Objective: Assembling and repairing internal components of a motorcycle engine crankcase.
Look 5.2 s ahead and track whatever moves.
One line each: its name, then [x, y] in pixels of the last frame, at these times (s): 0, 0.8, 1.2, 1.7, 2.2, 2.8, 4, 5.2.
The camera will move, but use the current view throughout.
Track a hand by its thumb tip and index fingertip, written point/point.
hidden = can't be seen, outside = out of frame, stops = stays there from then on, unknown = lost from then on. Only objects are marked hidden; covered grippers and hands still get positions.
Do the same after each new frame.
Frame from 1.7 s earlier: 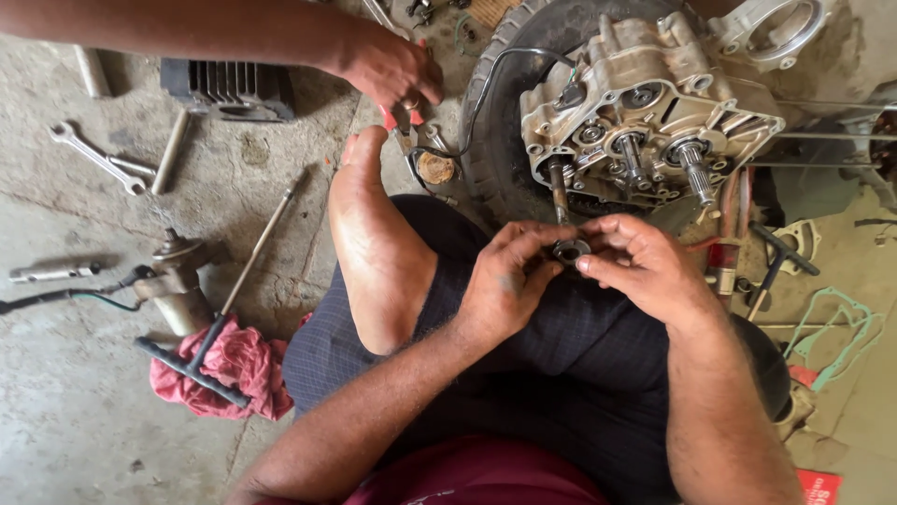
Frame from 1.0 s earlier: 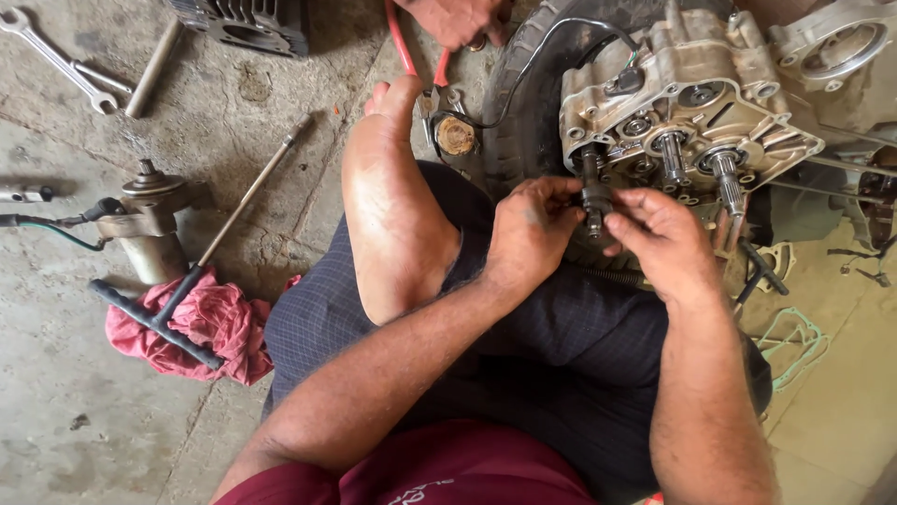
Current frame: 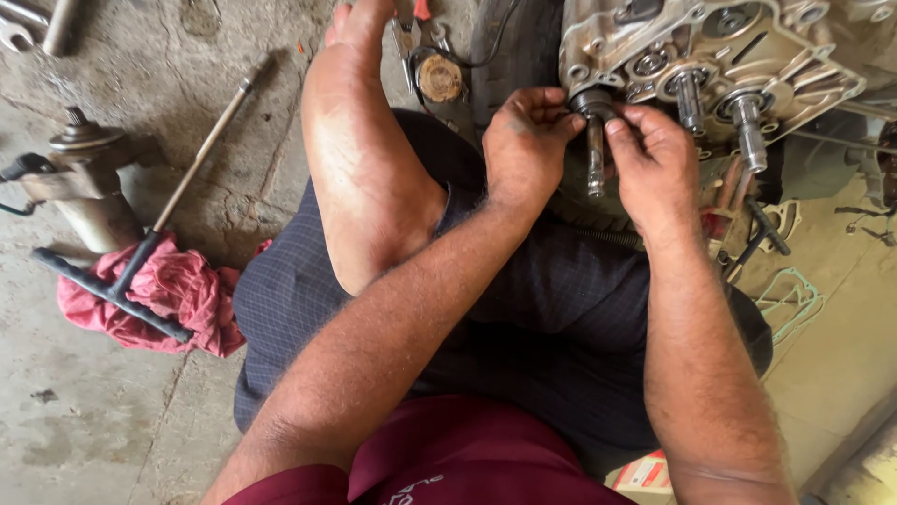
dark coil spring: [594, 104] [602, 99] [602, 100] [606, 99] [606, 96] [607, 90] [608, 92] [597, 90]
left hand: [579, 116]/[561, 97] [585, 115]/[577, 93] [582, 112]/[571, 94] [587, 109]/[578, 91] [586, 111]/[575, 95] [588, 105]/[567, 86] [571, 91]/[548, 66] [568, 103]/[560, 93]
right hand: [611, 122]/[609, 112] [616, 119]/[623, 90] [618, 120]/[625, 93] [619, 121]/[627, 97] [620, 116]/[633, 92] [623, 108]/[636, 87] [626, 106]/[638, 99] [615, 101]/[631, 96]

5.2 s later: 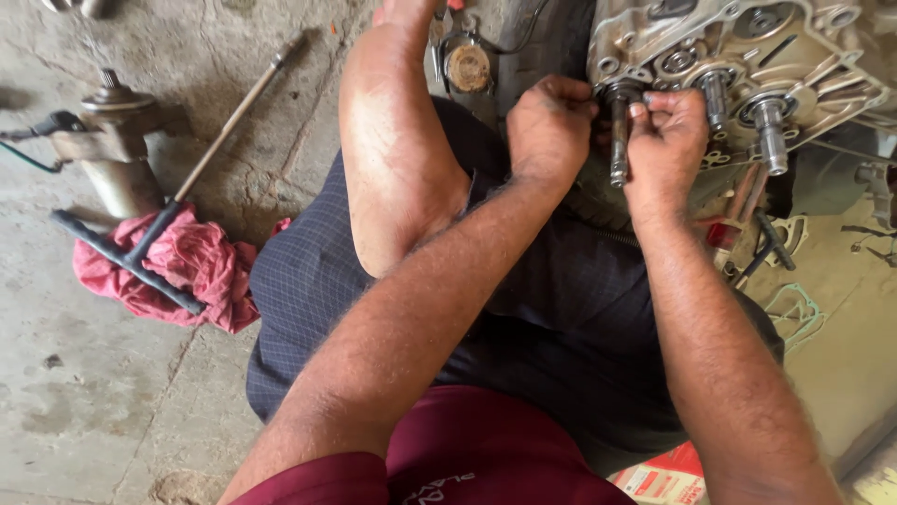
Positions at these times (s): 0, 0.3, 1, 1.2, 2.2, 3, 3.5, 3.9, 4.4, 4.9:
left hand: [592, 102]/[585, 91] [586, 102]/[591, 85] [592, 109]/[586, 85] [590, 109]/[584, 86] [599, 108]/[578, 46] [598, 110]/[580, 49] [607, 110]/[585, 49] [604, 109]/[584, 50] [599, 106]/[580, 47] [591, 108]/[573, 51]
right hand: [636, 104]/[653, 100] [637, 102]/[650, 98] [633, 98]/[649, 94] [632, 97]/[650, 91] [626, 100]/[640, 93] [633, 89]/[613, 115] [644, 93]/[621, 118] [678, 130]/[658, 150] [721, 91]/[680, 134] [726, 95]/[670, 146]

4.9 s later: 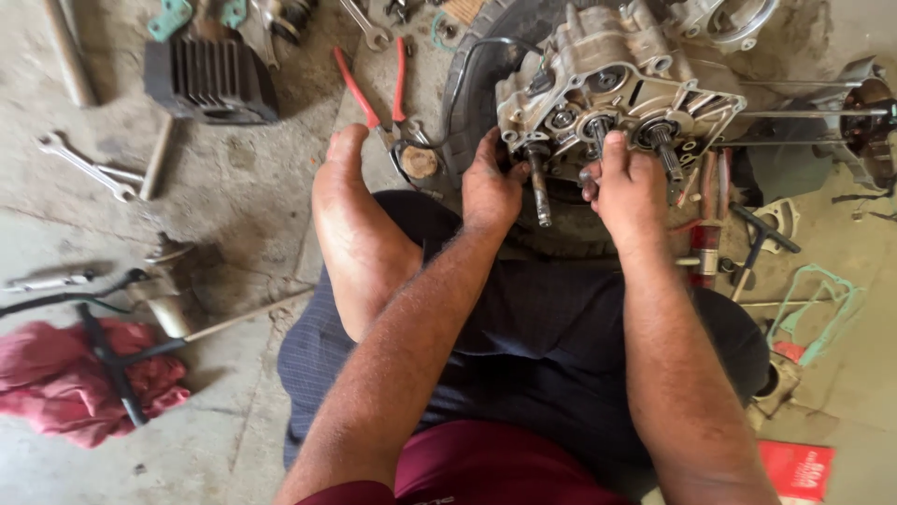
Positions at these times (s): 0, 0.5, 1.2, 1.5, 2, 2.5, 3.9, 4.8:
long blue-handled screwdriver: hidden hidden hidden [729, 303] [729, 309] [741, 307] [701, 320] [660, 243]
left hand: [527, 166]/[500, 128] [526, 170]/[502, 135] [446, 160]/[460, 160] [487, 170]/[477, 146] [492, 165]/[483, 142] [510, 160]/[493, 141] [523, 159]/[497, 123] [524, 162]/[502, 122]
right hand: [616, 132]/[592, 180] [551, 204]/[571, 225] [872, 281]/[845, 296] [775, 373]/[761, 376] [676, 302]/[682, 302] [694, 310]/[695, 306] [718, 403]/[707, 365] [720, 294]/[701, 258]

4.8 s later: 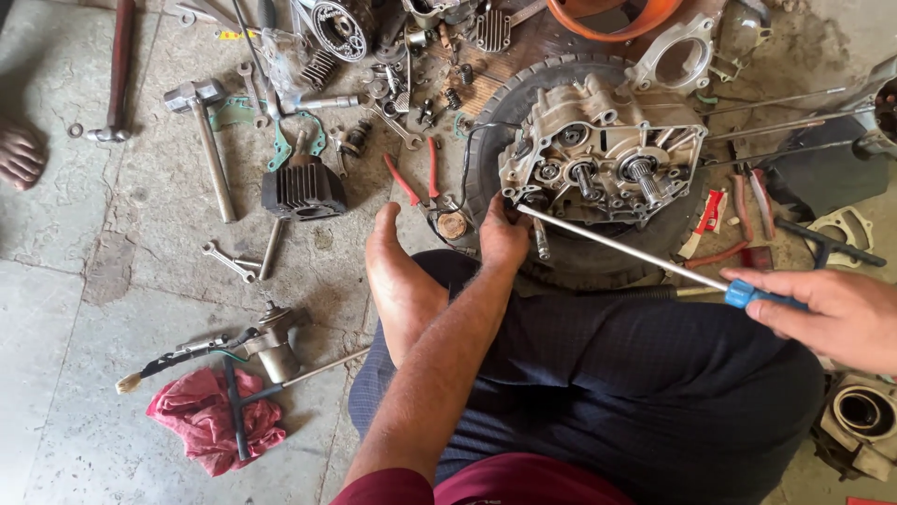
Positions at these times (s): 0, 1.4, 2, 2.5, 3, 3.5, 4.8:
long blue-handled screwdriver: [673, 268] [637, 313] [606, 333] [587, 346] [595, 351] [587, 357] [576, 370]
left hand: [530, 218]/[506, 189] [533, 221]/[509, 192] [534, 222]/[522, 202] [525, 222]/[506, 204] [540, 236]/[548, 244] [539, 230]/[541, 244] [496, 215]/[489, 207]
right hand: [752, 312]/[728, 278] [684, 375]/[678, 335] [631, 402]/[625, 359] [603, 404]/[598, 376] [614, 403]/[606, 379] [605, 399]/[602, 366] [588, 415]/[587, 379]

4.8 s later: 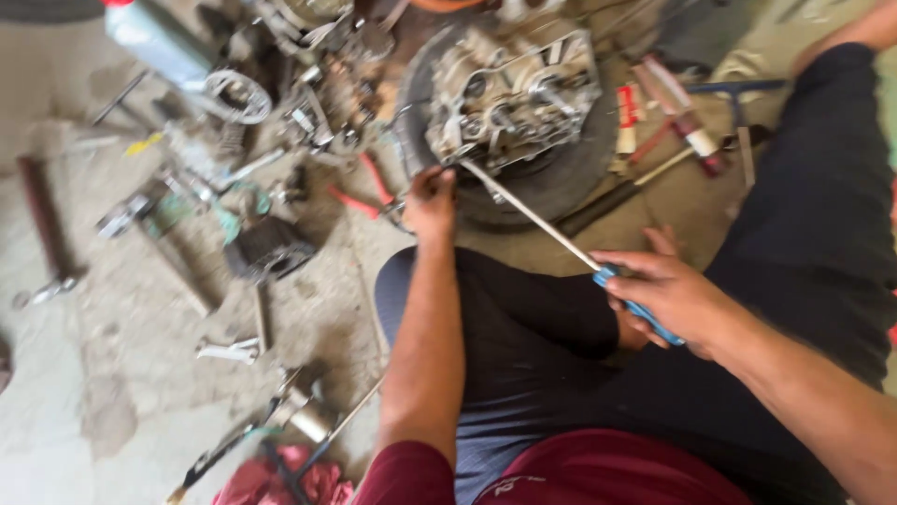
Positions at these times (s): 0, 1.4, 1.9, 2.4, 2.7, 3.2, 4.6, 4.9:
long blue-handled screwdriver: [575, 251] [563, 255] [575, 261] [576, 267] [562, 289] [531, 280] hidden outside
silver engine crankcase: [514, 95] [514, 95] [526, 108] [529, 112] [531, 114] [527, 112] [524, 61] [526, 73]
left hand: [451, 174]/[442, 171] [464, 180]/[404, 115] [544, 73]/[522, 39] [545, 63]/[520, 39] [547, 60]/[527, 47] [544, 61]/[522, 60] [471, 123]/[431, 71] [473, 142]/[440, 84]
right hand: [605, 285]/[592, 258] [608, 302]/[590, 270] [621, 309]/[604, 277] [624, 318]/[609, 287] [609, 344]/[597, 318] [561, 353]/[554, 315] unknown

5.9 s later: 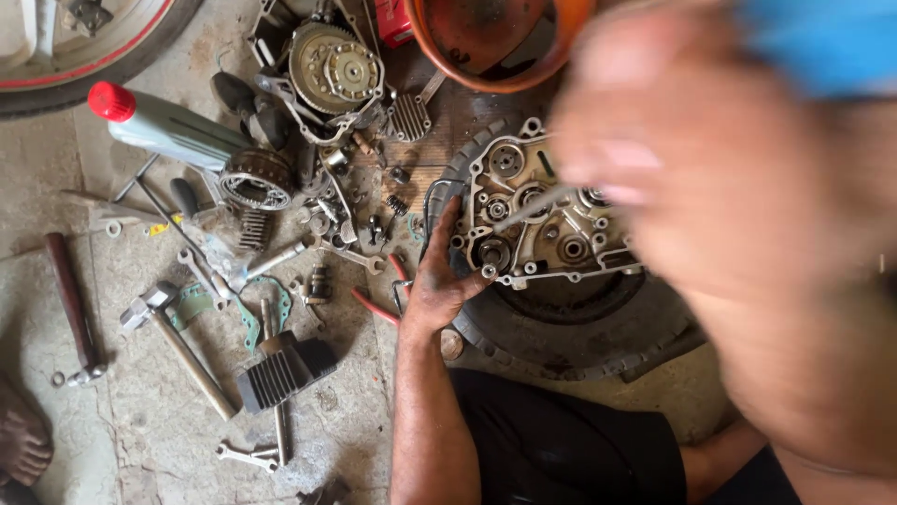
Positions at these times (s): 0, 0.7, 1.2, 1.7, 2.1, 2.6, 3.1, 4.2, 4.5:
long blue-handled screwdriver: [561, 194] [691, 218] [553, 311] [524, 315] [507, 311] [497, 310] [688, 172] [764, 253] [571, 305]
left hand: [494, 285]/[454, 206] [498, 277]/[456, 203] [497, 281]/[457, 204] [498, 268]/[458, 198] [494, 264]/[458, 197] [490, 263]/[456, 196] [488, 268]/[458, 196] [486, 261]/[464, 197] [487, 258]/[462, 199]
right hand: [873, 122]/[802, 164] [845, 55]/outside [630, 206]/[658, 227] [576, 214]/[604, 234] [528, 216]/[553, 225] [528, 205]/[558, 213] [579, 147]/[646, 147] outside [655, 238]/[671, 261]

